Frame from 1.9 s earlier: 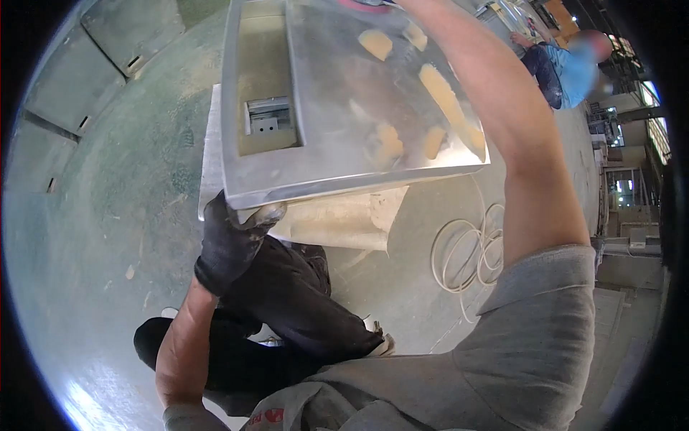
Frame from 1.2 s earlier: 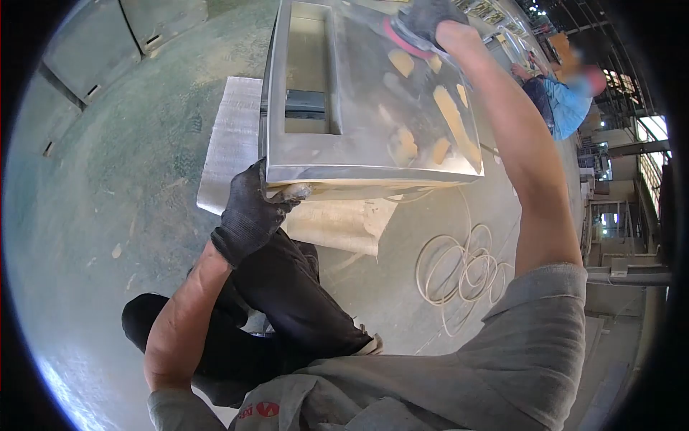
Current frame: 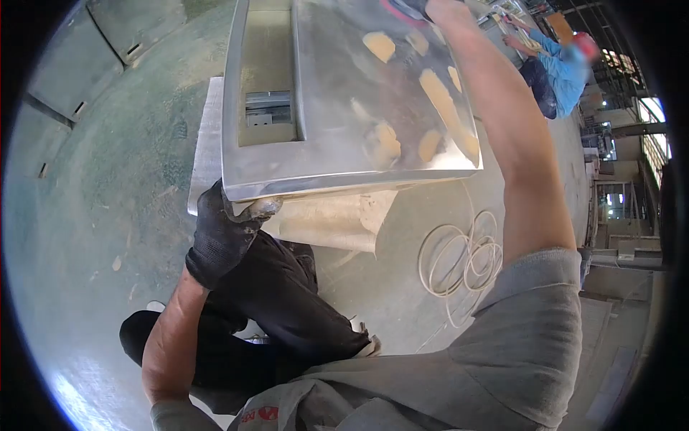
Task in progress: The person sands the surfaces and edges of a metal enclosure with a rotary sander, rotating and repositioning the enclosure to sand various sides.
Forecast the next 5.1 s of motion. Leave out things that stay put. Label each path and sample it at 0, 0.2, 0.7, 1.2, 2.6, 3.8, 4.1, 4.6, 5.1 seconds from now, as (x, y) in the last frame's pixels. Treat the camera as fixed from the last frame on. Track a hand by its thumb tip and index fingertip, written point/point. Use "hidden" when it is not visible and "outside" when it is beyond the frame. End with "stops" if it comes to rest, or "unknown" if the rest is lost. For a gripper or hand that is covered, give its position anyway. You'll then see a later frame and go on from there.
rotary sander with pink pad: (409, 9) (397, 3) (450, 25) (435, 13) (449, 17) (426, 27) (424, 19) (422, 28) (438, 22)
right hand: outside outside (438, 4)/outside outside outside (411, 3)/outside outside (412, 5)/outside (424, 3)/outside

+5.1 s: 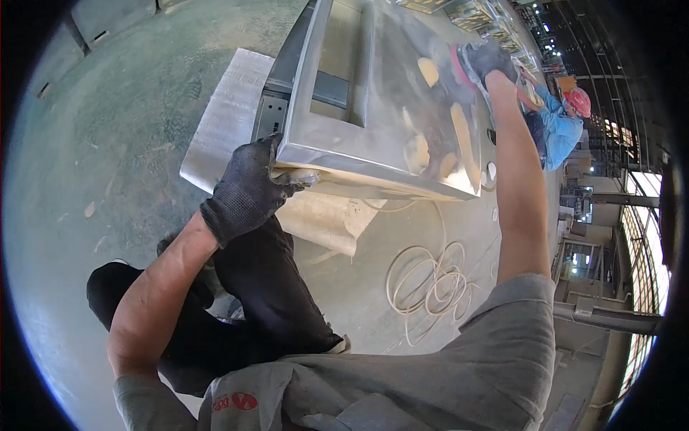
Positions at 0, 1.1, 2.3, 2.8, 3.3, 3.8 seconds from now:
rotary sander with pink pad: (472, 65) (468, 66) (490, 114) (485, 103) (466, 112) (468, 111)
right hand: (467, 45)/(480, 44) (464, 52)/(479, 53) (490, 97)/(497, 94) (483, 88)/(492, 92) (468, 94)/(482, 94) (470, 89)/(485, 91)

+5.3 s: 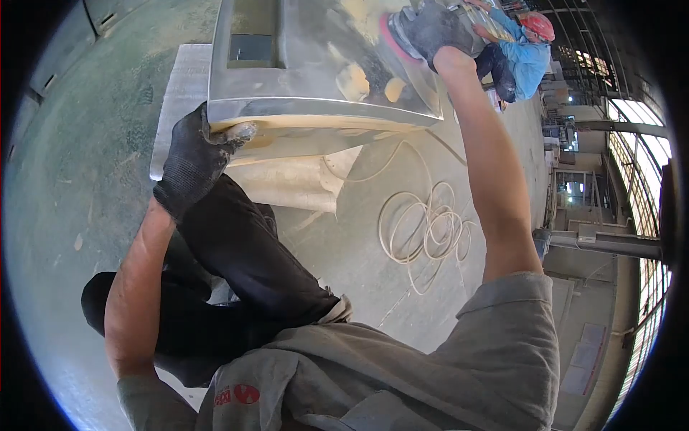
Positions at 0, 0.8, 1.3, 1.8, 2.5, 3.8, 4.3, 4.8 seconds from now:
rotary sander with pink pad: (408, 33) (424, 54) (422, 71) (431, 67) (426, 53) (417, 31) (411, 27) (417, 53)
right hand: (406, 11)/(427, 8) (420, 33)/(434, 31) (417, 54)/(431, 52) (430, 46)/(445, 49) (421, 35)/(438, 42) (408, 7)/(421, 7) (409, 8)/(426, 11) (415, 29)/(432, 27)

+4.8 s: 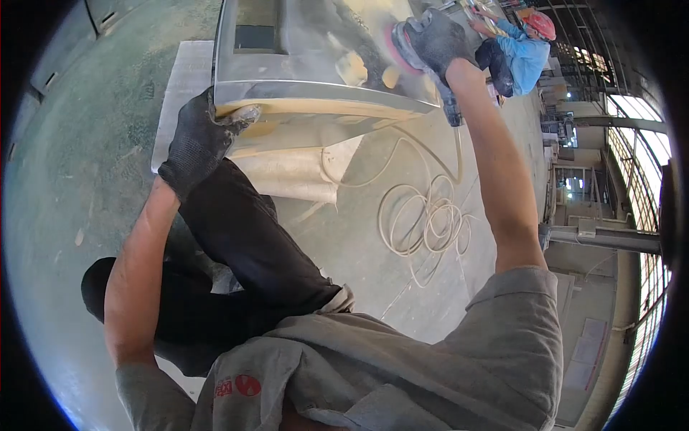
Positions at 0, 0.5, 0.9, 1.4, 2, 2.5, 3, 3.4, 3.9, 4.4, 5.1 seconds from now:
rotary sander with pink pad: (413, 44) (413, 52) (374, 6) outside (368, 0) (361, 4) outside outside outside outside outside
right hand: (411, 21)/(428, 20) (407, 27)/(422, 26) outside outside outside outside outside outside outside outside outside

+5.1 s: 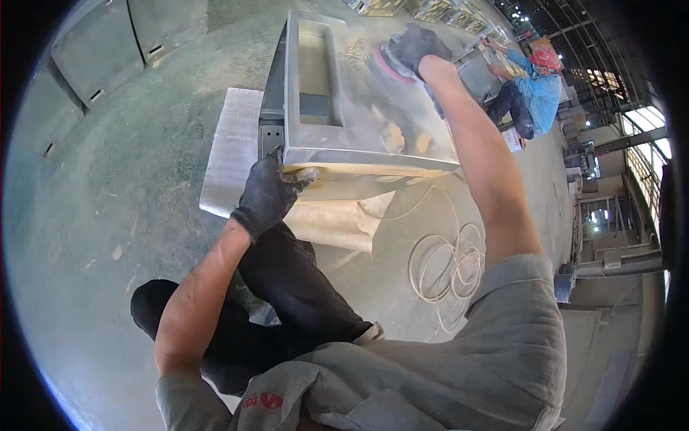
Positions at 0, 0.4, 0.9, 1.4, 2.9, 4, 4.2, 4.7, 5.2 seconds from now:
rotary sander with pink pad: (401, 58) (394, 62) (410, 59) (391, 60) (462, 132) (449, 87) (446, 81) (445, 77) (443, 73)
right hand: (394, 38)/(407, 35) (387, 44)/(398, 39) (404, 39)/(413, 36) (390, 39)/(399, 38) (461, 115)/(474, 115) (446, 71)/(456, 70) (439, 74)/(447, 66) (436, 68)/(443, 66) (440, 57)/(447, 55)

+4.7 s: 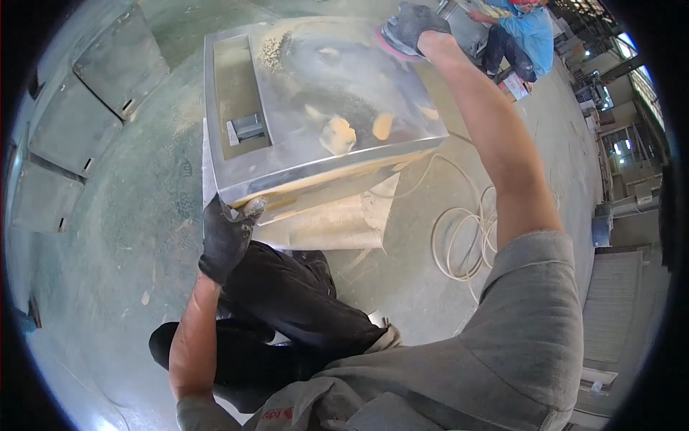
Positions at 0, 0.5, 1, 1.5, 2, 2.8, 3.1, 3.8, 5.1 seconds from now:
rotary sander with pink pad: (403, 38) (399, 34) (403, 38) (403, 53) (409, 59) (429, 95) (432, 94) (435, 88) (410, 58)
right hand: (387, 32)/(397, 26) (387, 18)/(398, 13) (393, 22)/(407, 19) (391, 34)/(402, 28) (395, 43)/(404, 36) (420, 76)/(431, 68) (423, 70)/(433, 63) (427, 72)/(438, 64) (399, 42)/(409, 34)

